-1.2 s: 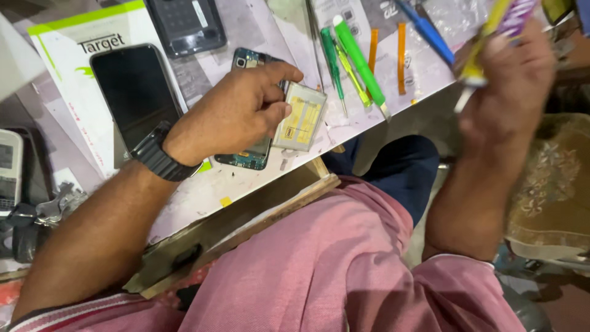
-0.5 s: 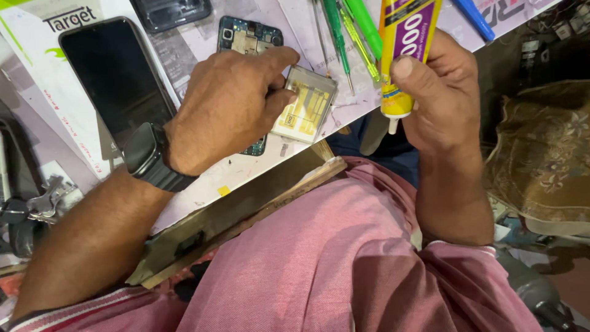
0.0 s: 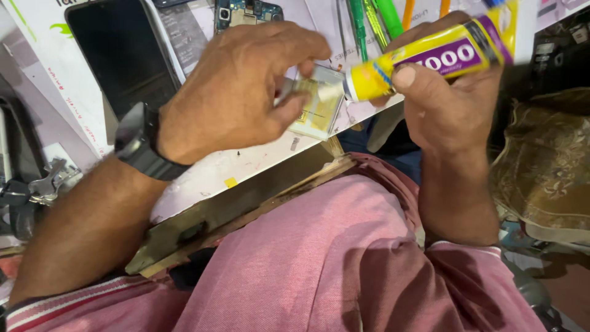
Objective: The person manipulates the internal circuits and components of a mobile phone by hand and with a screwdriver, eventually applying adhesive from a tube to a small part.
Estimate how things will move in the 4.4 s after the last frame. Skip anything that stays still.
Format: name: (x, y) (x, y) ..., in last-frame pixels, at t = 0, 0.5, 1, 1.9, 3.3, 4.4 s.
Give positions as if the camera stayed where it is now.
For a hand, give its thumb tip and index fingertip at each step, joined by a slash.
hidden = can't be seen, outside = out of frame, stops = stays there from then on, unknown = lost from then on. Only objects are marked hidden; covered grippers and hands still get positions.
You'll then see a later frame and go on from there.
yellow and purple glue tube: (431, 57) (421, 60) (412, 72) (404, 65) (397, 106) (436, 85)
small white glue tube cap: (330, 91) (317, 65) (303, 71) hidden hidden hidden
left hand: (299, 93)/(316, 62) (323, 76)/(309, 63) (329, 91)/(296, 71) (319, 77)/(303, 62) (293, 91)/(292, 68) (293, 104)/(280, 73)
right hand: (408, 69)/(416, 51) (404, 61)/(406, 42) (393, 75)/(403, 37) (393, 65)/(395, 37) (370, 117)/(378, 95) (414, 100)/(419, 74)

